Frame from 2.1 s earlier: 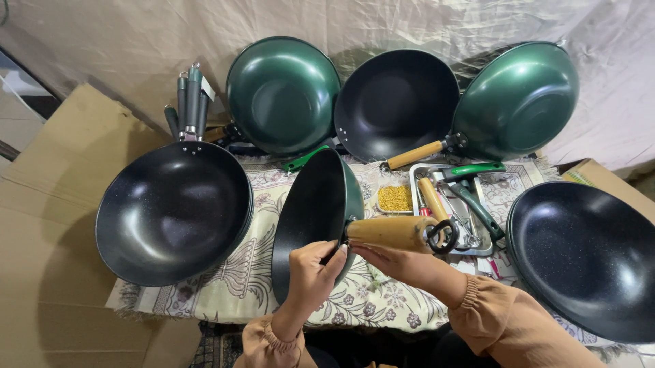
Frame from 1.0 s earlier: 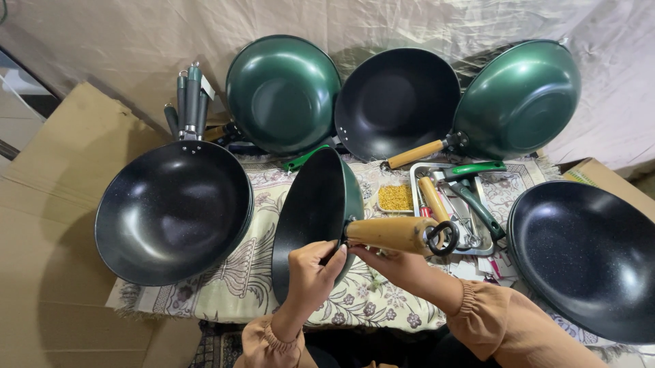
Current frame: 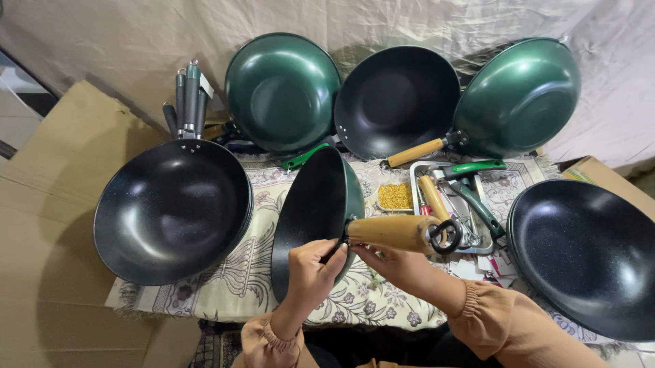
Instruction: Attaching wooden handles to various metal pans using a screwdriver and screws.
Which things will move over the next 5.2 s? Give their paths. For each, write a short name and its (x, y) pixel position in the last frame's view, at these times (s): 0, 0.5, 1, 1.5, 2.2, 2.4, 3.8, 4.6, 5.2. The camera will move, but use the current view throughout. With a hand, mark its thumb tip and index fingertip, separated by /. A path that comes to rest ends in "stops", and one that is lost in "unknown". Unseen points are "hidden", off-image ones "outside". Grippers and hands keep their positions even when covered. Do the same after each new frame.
left hand: (345, 245)/(328, 270) (346, 247)/(332, 270) (345, 246)/(332, 270) (344, 247)/(326, 271) (343, 247)/(325, 272) (342, 247)/(325, 272) (343, 250)/(332, 272) (343, 249)/(349, 253) (343, 250)/(349, 249)
right hand: (352, 251)/(351, 241) (356, 255)/(354, 233) (362, 257)/(353, 239) (382, 255)/(350, 252) (357, 260)/(352, 238) (351, 257)/(350, 233) (346, 255)/(347, 237) (345, 255)/(346, 245) (353, 252)/(344, 236)

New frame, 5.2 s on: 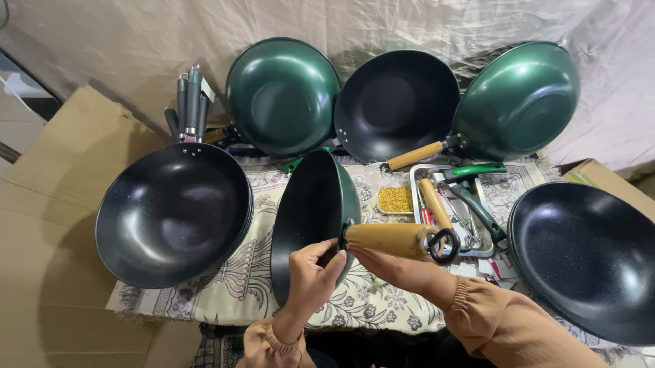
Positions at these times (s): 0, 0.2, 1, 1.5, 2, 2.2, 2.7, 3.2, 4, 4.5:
green wok with black interior and wooden handle: (313, 222) (314, 221) (315, 222) (316, 225) (329, 240) (330, 246) (330, 251) (329, 255) (349, 254) (354, 253)
left hand: (344, 252)/(350, 251) (344, 251)/(349, 244) (345, 249)/(351, 246) (354, 245)/(355, 249) (397, 239)/(389, 253) (402, 247)/(389, 253) (367, 205)/(371, 186) (346, 193)/(350, 182) (302, 194)/(303, 194) (299, 200)/(301, 194)
right hand: (354, 253)/(345, 237) (350, 257)/(348, 239) (352, 253)/(352, 238) (359, 242)/(356, 220) (391, 233)/(384, 248) (392, 233)/(391, 239) (388, 230)/(389, 225) (382, 229)/(384, 224) (398, 224)/(400, 208) (401, 226)/(412, 218)

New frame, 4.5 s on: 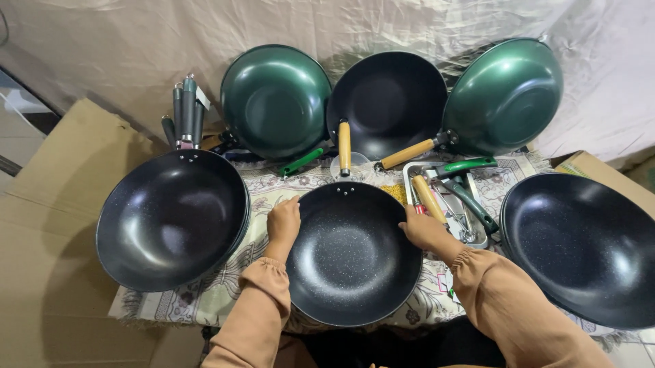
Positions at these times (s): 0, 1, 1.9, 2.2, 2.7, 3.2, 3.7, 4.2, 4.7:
red and white screwdriver: (420, 209) (420, 209) (416, 205) (417, 205) (420, 191) (354, 214) (349, 218) stops
left hand: (296, 204)/(298, 198) (310, 206)/(306, 190) (428, 219)/(427, 215) (426, 223)/(430, 213) (388, 214)/(389, 198) (353, 217)/(351, 215) (354, 228)/(345, 218) (351, 227)/(348, 226) (353, 222)/(350, 222)
right hand: (398, 226)/(408, 218) (406, 213)/(415, 211) (422, 223)/(426, 220) (418, 220)/(423, 223) (413, 210)/(430, 204) (350, 236)/(355, 233) (343, 236)/(348, 239) (344, 239)/(346, 233) (345, 244)/(348, 229)

